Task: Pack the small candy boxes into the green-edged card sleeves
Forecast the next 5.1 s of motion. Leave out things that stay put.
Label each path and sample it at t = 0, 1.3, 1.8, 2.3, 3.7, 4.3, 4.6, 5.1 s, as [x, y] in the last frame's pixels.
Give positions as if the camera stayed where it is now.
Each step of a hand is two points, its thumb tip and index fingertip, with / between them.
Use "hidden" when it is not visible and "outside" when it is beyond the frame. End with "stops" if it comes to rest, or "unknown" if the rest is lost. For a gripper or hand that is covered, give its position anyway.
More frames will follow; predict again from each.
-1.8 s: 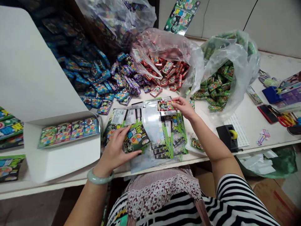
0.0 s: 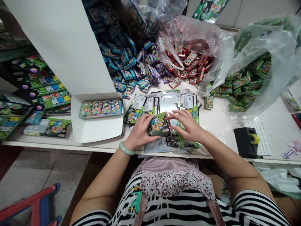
green-edged card sleeve: [159, 124] [147, 119] [151, 121] [150, 121] [154, 125] [144, 124] [149, 122] [162, 125]
purple candy box: hidden [168, 87] [178, 113] [172, 118] hidden hidden hidden hidden
blue candy box: [143, 82] [143, 82] [143, 82] [143, 82] [143, 82] [145, 84] [170, 106] [177, 122]
left hand: [160, 137]/[155, 114] [151, 130]/[142, 107] [154, 133]/[147, 110] [155, 133]/[147, 111] [158, 139]/[150, 113] [150, 138]/[139, 113] [154, 134]/[145, 111] [163, 137]/[159, 115]
right hand: [173, 125]/[167, 112] [168, 91]/[170, 90] [179, 118]/[179, 109] [175, 124]/[167, 115] [155, 93]/[154, 92] [151, 85]/[149, 80] [174, 109]/[174, 95] [180, 126]/[178, 111]

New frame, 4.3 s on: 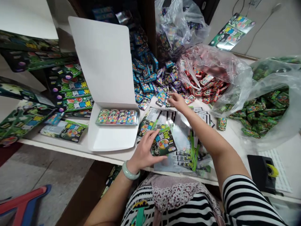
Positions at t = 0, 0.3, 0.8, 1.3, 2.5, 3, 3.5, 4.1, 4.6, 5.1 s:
green-edged card sleeve: [162, 141] [166, 139] [178, 143] [182, 141] [175, 170] [177, 169] [177, 168] [177, 169] [175, 172] [175, 169]
blue candy box: [163, 98] [188, 124] [193, 142] [191, 138] [174, 156] [178, 154] [178, 154] [177, 155] [174, 159] [174, 154]
left hand: [166, 156]/[159, 129] [168, 151]/[164, 127] [177, 155]/[177, 132] [184, 154]/[177, 132] [172, 168]/[170, 150] [171, 165]/[169, 152] [171, 154]/[170, 155] [174, 157]/[172, 155] [173, 157]/[169, 158] [172, 161]/[172, 159]
right hand: [169, 100]/[167, 95] [193, 128]/[192, 113] [197, 146]/[196, 130] [190, 149]/[190, 134] [177, 160]/[174, 156] [187, 159]/[190, 151] [187, 154]/[185, 151] [181, 157]/[183, 156] [179, 160]/[181, 161] [181, 154]/[179, 154]

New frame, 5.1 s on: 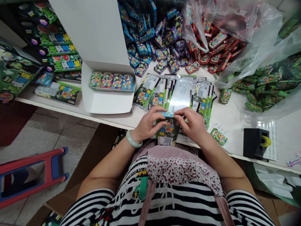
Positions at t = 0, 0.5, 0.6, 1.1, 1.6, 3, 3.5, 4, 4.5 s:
green-edged card sleeve: [168, 129] [168, 127] [168, 127] [169, 126] [170, 128] [169, 129] [170, 128] [171, 131] [174, 126]
left hand: [166, 122]/[165, 119] [168, 122]/[168, 115] [168, 122]/[169, 116] [169, 121]/[168, 116] [172, 123]/[168, 119] [164, 118]/[164, 115] [165, 122]/[166, 111] [166, 124]/[166, 116] [169, 112]/[167, 109]
right hand: [175, 116]/[173, 117] [175, 112]/[173, 114] [175, 112]/[173, 114] [175, 112]/[173, 114] [175, 113]/[178, 115] [173, 119]/[169, 119] [181, 119]/[178, 117] [179, 121]/[177, 118] [199, 125]/[198, 116]

